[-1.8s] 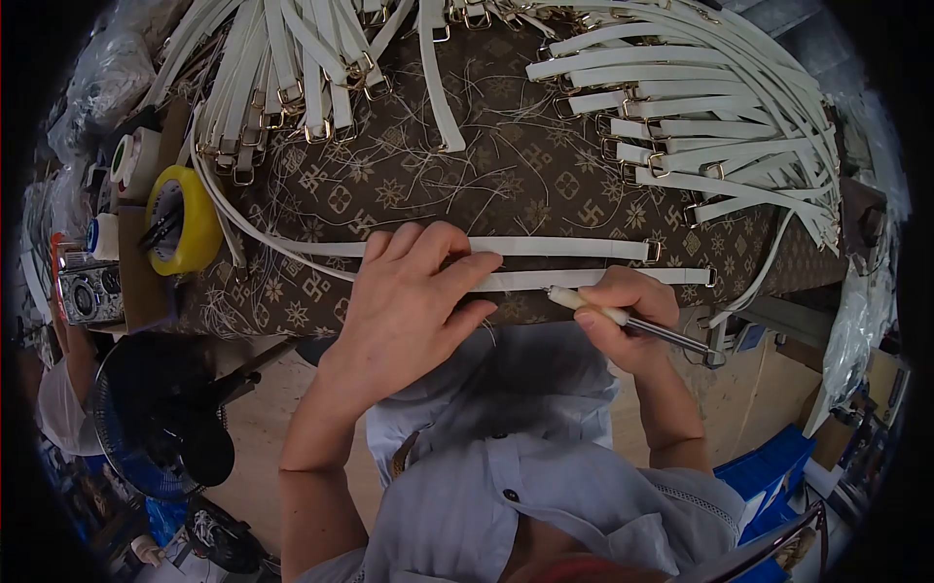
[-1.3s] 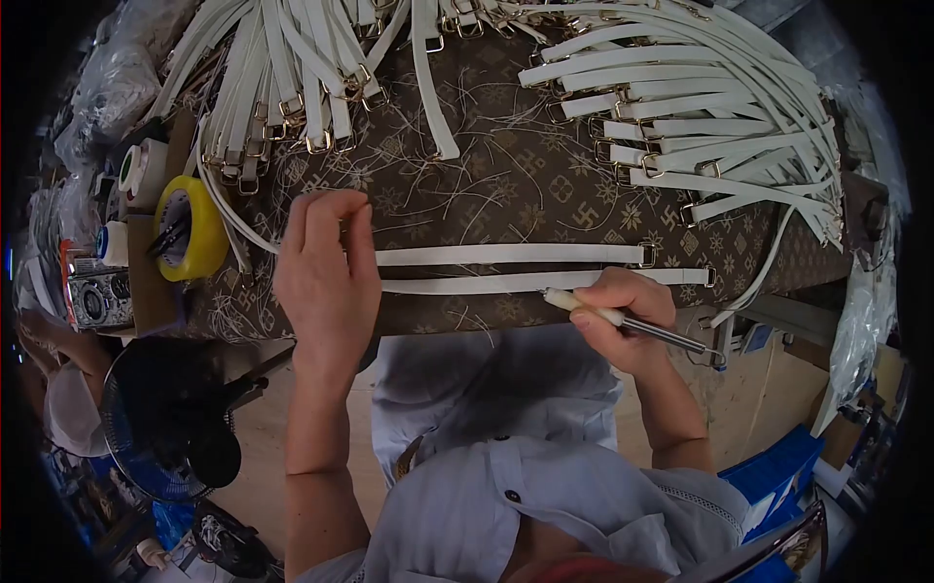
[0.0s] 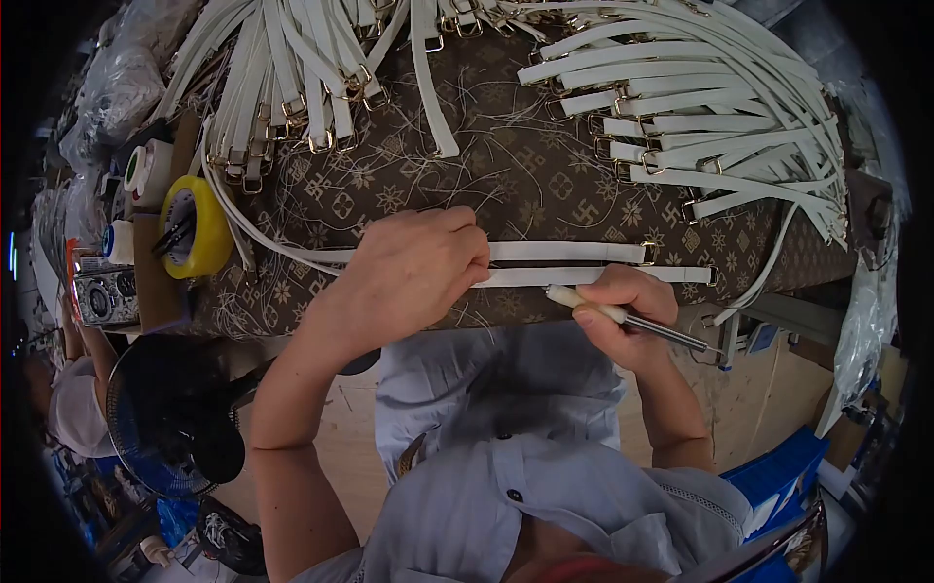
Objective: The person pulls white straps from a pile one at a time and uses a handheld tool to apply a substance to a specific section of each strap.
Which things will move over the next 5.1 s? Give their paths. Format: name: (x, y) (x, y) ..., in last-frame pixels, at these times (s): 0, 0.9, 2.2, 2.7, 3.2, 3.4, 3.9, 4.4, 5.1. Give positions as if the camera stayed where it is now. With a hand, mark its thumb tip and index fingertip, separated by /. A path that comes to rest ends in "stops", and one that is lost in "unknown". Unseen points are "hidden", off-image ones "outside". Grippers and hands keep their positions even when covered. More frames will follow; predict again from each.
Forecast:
metal applicator pen with cream tip: (628, 318) (623, 318) (582, 328) (581, 328) (580, 327) (581, 327) (635, 311) (780, 323) (821, 344)
white strap with gold buckles: (423, 280) (422, 284) (421, 285) (421, 286) (422, 287) (422, 286) (435, 282) (504, 272) (561, 185)
left hand: (477, 272)/(465, 266) (476, 293)/(473, 282) (487, 287)/(482, 276) (486, 286)/(482, 276) (487, 288)/(481, 277) (486, 287)/(481, 276) (442, 349)/(447, 338) (529, 283)/(529, 272) (305, 275)/(300, 227)
right hand: (569, 314)/(581, 295) (565, 311)/(574, 295) (528, 320)/(533, 301) (527, 320)/(532, 299) (527, 320)/(529, 299) (528, 320)/(530, 299) (582, 310)/(591, 288) (786, 306)/(782, 275) (838, 272)/(846, 253)

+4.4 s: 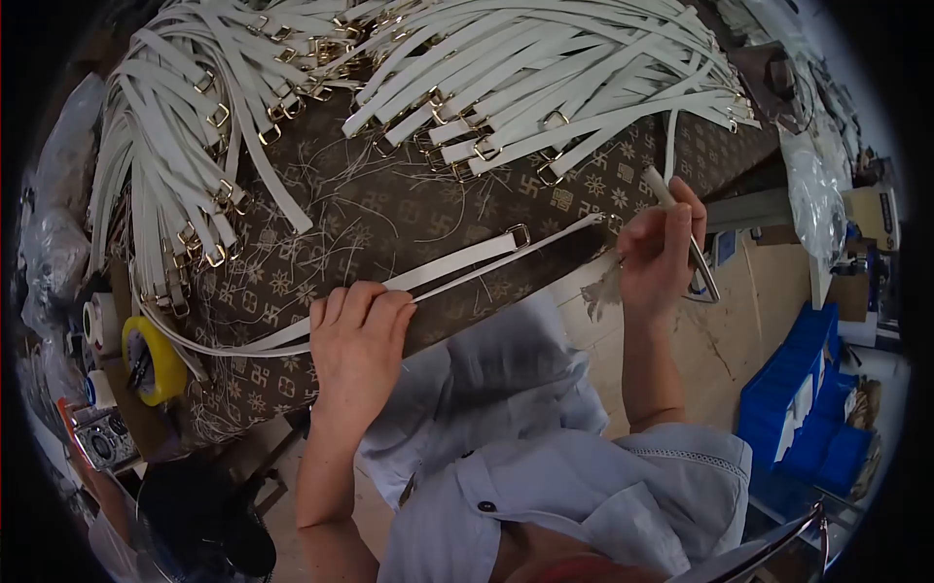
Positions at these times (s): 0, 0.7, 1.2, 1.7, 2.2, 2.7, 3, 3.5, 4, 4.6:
metal applicator pen with cream tip: (684, 233) (744, 231) (777, 183) (798, 38) (541, 259) (488, 255) (477, 269) (490, 308) (496, 307) (500, 308)
white strap with gold buckles: (401, 305) (395, 220) (419, 214) outside (507, 4) stops
white strap with gold buckles: (391, 286) (391, 286) (391, 286) (391, 286) (297, 333) (313, 327) (319, 338) (327, 360) (325, 342) (329, 335)
left hand: (408, 309)/(402, 300) (216, 369)/(201, 336) (193, 372)/(193, 332) (348, 104)/(330, 73) (341, 320)/(338, 308) (352, 311)/(351, 302) (364, 331)/(359, 311) (371, 361)/(372, 343) (371, 350)/(371, 333) (389, 323)/(380, 323)
right hand: (682, 214)/(665, 186) (724, 149)/(726, 125) (771, 136)/(772, 115) unknown

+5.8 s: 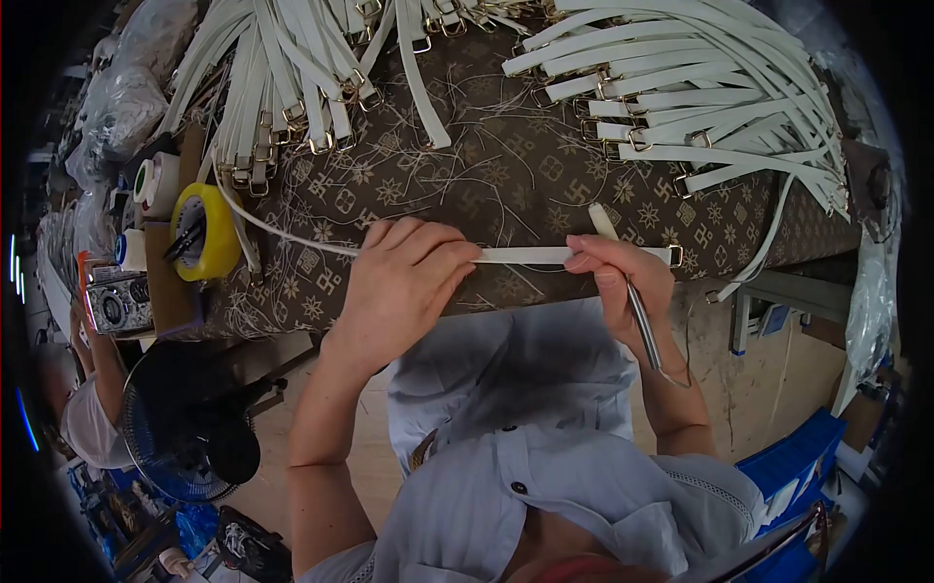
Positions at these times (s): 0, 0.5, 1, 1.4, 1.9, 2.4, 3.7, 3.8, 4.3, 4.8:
metal applicator pen with cream tip: (630, 289) (632, 277) (631, 269) (639, 267) (636, 265) (633, 264) (606, 278) (600, 280) stops
white strap with gold buckles: (416, 255) (415, 254) (420, 254) (419, 245) (419, 243) (443, 239) (418, 230) stops
left hand: (462, 271)/(469, 249) (464, 258)/(468, 236) (483, 268)/(505, 242) (481, 254)/(501, 232) (492, 257)/(504, 244) (483, 251)/(498, 228) (499, 228)/(493, 215) (499, 230)/(492, 218) (502, 236)/(496, 227) (506, 228)/(498, 216)
right hand: (589, 264)/(583, 242) (595, 249)/(583, 226) (593, 245)/(582, 219) (602, 243)/(586, 217) unknown

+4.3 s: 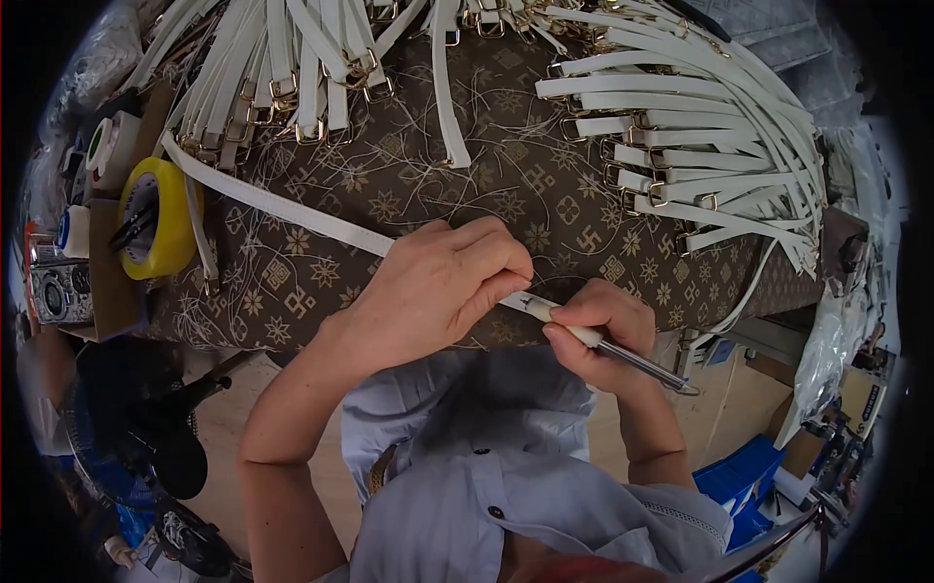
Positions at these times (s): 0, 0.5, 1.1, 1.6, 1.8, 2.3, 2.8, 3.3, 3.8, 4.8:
metal applicator pen with cream tip: (603, 344) (605, 344) (611, 343) (608, 349) (607, 349) (603, 353) (601, 352) (600, 352) (608, 351) (625, 349)
left hand: (519, 285)/(514, 274) (528, 279)/(518, 261) (523, 270)/(516, 266) (517, 279)/(510, 272) (513, 283)/(508, 274) (511, 287)/(506, 278) (511, 287)/(504, 277) (512, 286)/(506, 276) (511, 287)/(503, 278) (380, 190)/(374, 160)

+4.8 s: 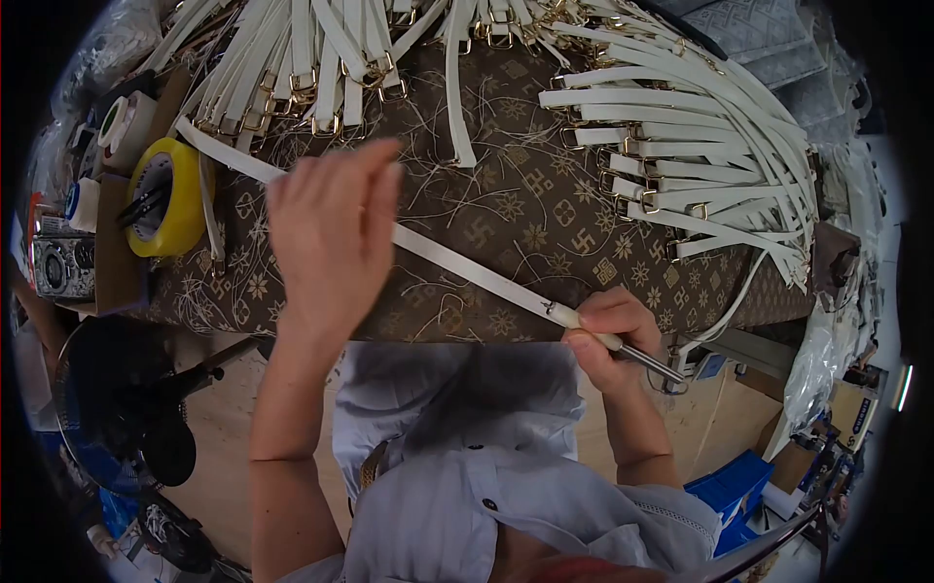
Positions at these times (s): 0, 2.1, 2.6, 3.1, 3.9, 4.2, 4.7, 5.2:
metal applicator pen with cream tip: (616, 344) (569, 338) (569, 338) (569, 339) (613, 333) (663, 338) (662, 322) (657, 301)
white strap with gold buckles: (420, 246) (392, 232) (390, 233) (392, 233) (408, 245) (426, 256) (436, 275) (452, 277)
left hand: (392, 182)/(388, 154) (507, 273)/(489, 263) (505, 274)/(488, 264) unknown
right hand: (563, 336)/(583, 325) (519, 318)/(533, 301) unknown

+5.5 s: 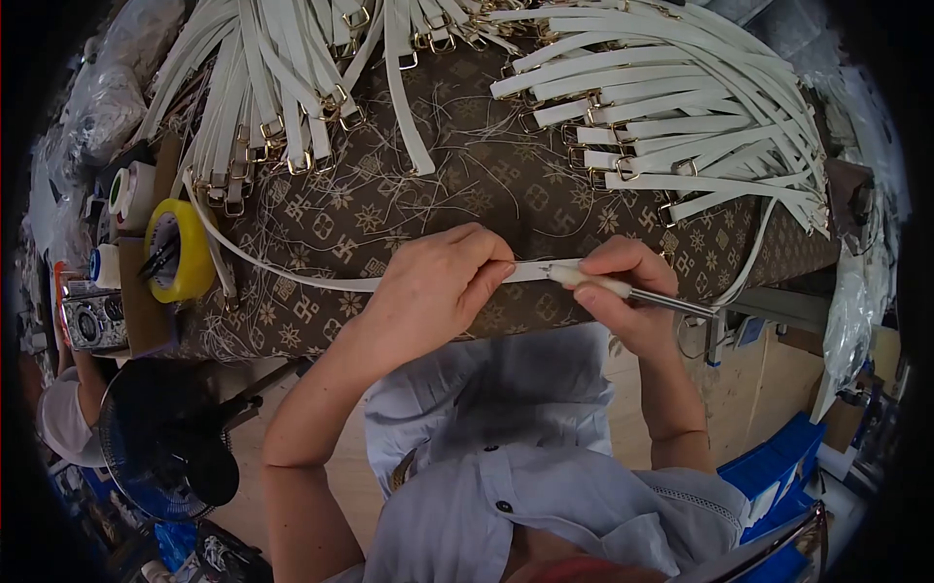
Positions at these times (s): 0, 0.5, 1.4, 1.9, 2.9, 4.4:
metal applicator pen with cream tip: (630, 293) (593, 295) (586, 297) (586, 296) (579, 296) (691, 252)
white strap with gold buckles: (416, 283) (400, 283) (399, 284) (398, 285) (390, 284) (451, 272)
right hand: (577, 291)/(584, 267) (538, 303)/(541, 283) (532, 306)/(536, 282) (534, 302)/(534, 280) (526, 304)/(528, 282) (680, 228)/(663, 210)

